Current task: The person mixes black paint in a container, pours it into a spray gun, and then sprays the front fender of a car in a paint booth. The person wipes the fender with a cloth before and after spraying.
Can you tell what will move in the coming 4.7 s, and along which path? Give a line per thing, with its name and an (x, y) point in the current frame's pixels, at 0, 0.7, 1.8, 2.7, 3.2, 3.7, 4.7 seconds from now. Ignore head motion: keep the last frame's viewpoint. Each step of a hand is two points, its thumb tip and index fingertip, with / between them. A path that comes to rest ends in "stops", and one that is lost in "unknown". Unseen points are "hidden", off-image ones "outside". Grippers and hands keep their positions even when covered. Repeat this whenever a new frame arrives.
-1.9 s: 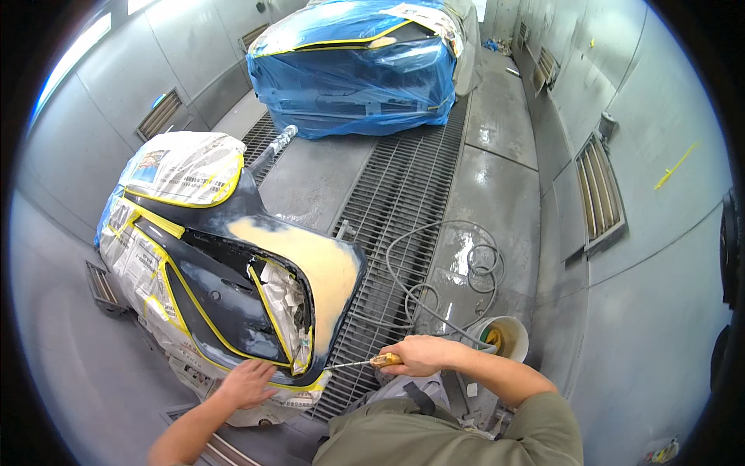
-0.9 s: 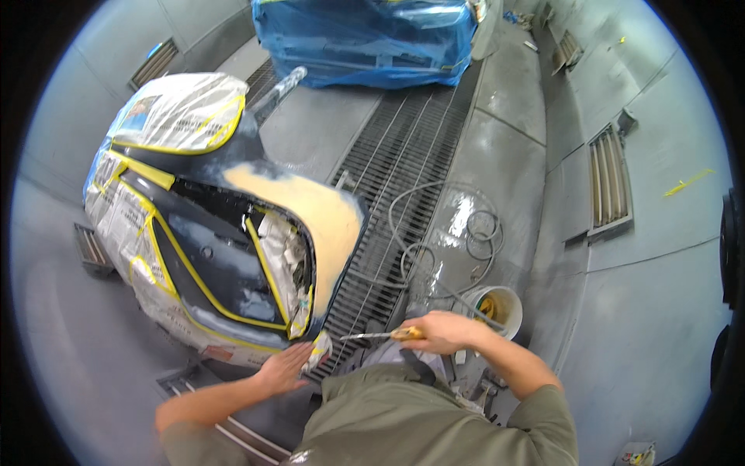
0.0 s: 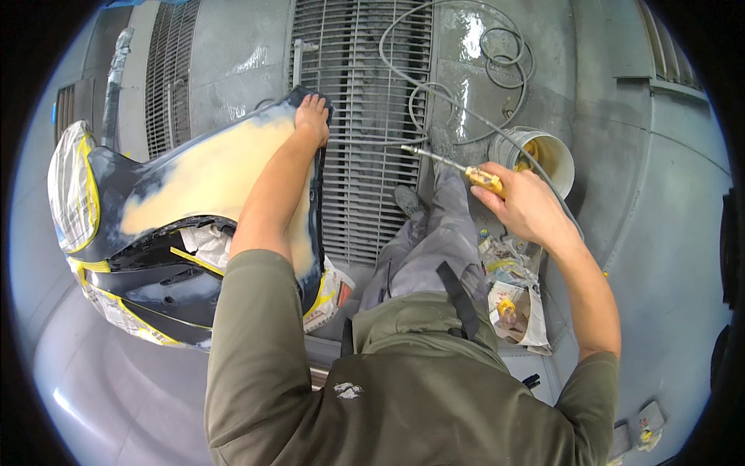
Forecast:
yellow-handled air blow gun: (480, 177) (360, 297) (613, 46) hidden hidden hidden hidden
gray air hose with teal coupler: (477, 116) (344, 232) hidden (669, 73) hidden hidden hidden
left hand: (326, 134)/(325, 110) (256, 333)/(237, 309) (597, 31)/(568, 5) unknown
right hand: (477, 195)/(483, 181) (379, 305)/(386, 284) (631, 81)/(615, 47) (678, 126)/(680, 136) (678, 75)/(681, 87) unknown

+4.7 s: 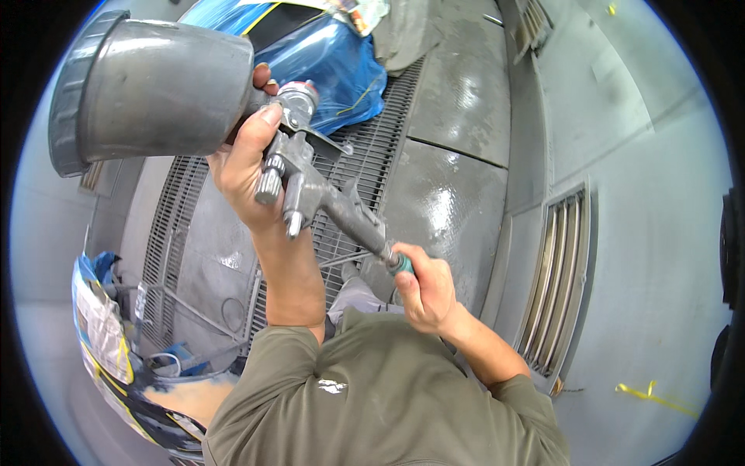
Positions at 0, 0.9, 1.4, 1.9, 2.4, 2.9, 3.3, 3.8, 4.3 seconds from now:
gray spray gun with paint cup: (239, 122) (248, 161) (272, 137) (289, 146) (281, 158) (272, 166) (270, 174) (275, 172) (278, 171)
gray air hose with teal coupler: (349, 259) (335, 202) (370, 138) (351, 270) (352, 291) (358, 304) (364, 304) (366, 300) (366, 298)
left hand: (264, 111)/(234, 70) (211, 228)/(210, 225) (248, 193)/(265, 190) (320, 146)/(323, 157) (306, 157)/(312, 165) (301, 167)/(310, 175) (303, 151)/(299, 158) (310, 151)/(304, 151) (315, 149)/(309, 149)
right hand: (388, 275)/(388, 253) (275, 181)/(261, 171) (298, 144)/(282, 141) (311, 143)/(308, 145) (301, 154)/(303, 154) (292, 163)/(293, 162) (301, 164)/(289, 165) (304, 162)/(297, 165) (307, 159)/(301, 165)

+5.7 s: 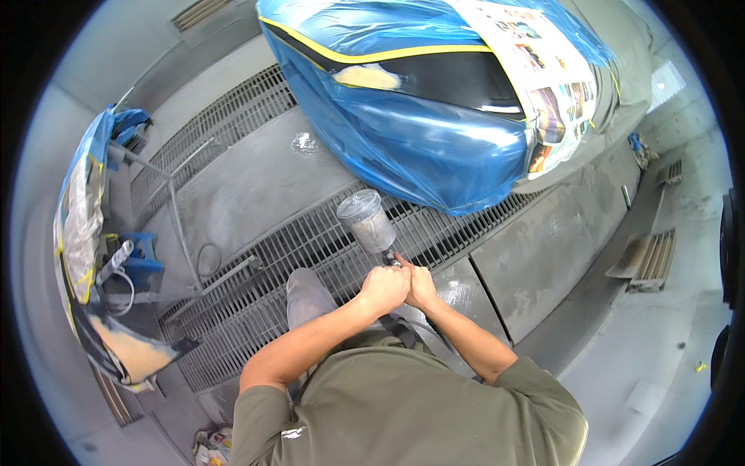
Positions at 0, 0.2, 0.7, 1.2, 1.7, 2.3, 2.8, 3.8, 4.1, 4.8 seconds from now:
gray spray gun with paint cup: (375, 233) (387, 228) (475, 265) (435, 341) (327, 161) (367, 81) (359, 80) (363, 61) (332, 69) (362, 68)
gray air hose with teal coupler: hidden hidden (331, 343) (283, 251) (221, 166) (252, 124) (245, 113) (251, 111) (220, 105) (252, 114)
left hand: (401, 284)/(397, 275) (397, 283)/(397, 273) (309, 264)/(323, 252) (253, 247)/(269, 273) (238, 183)/(241, 193) (234, 163)/(242, 185) (236, 151)/(241, 174) (243, 153)/(245, 176) stops
right hand: (391, 281)/(396, 255) (394, 273)/(402, 254) (442, 281)/(434, 286) (414, 348)/(439, 320) (303, 158)/(339, 170) (364, 74)/(371, 87) (352, 76)/(354, 85) (370, 55)/(366, 63) (323, 65)/(326, 76) (377, 58)/(372, 69)

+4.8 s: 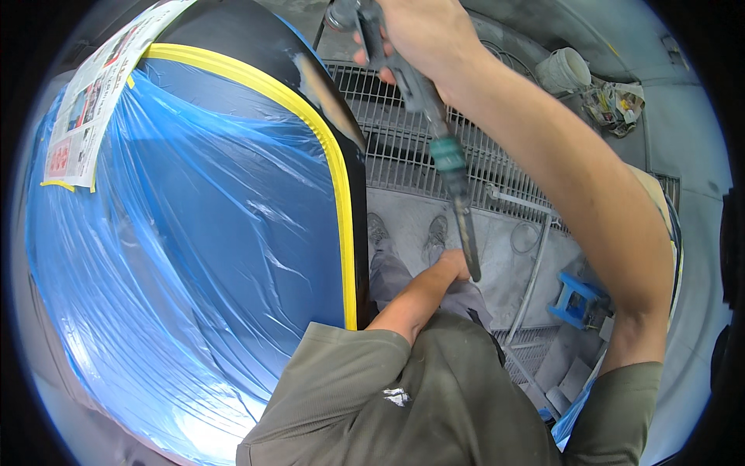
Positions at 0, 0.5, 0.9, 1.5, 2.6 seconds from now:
gray spray gun with paint cup: (375, 33) (405, 63) (437, 131) (427, 41) (443, 101)
gray air hose with teal coupler: (470, 256) (494, 317) (507, 336) (505, 300) (549, 326)
left hand: (463, 274)/(473, 250) (459, 279)/(471, 256) (463, 287)/(477, 263) (459, 279)/(473, 255) (465, 323)/(457, 298)
right hand: outside/(363, 22) (420, 50)/(405, 94) (471, 148)/(448, 175) (433, 7)/(422, 47) (482, 106)/(462, 151)

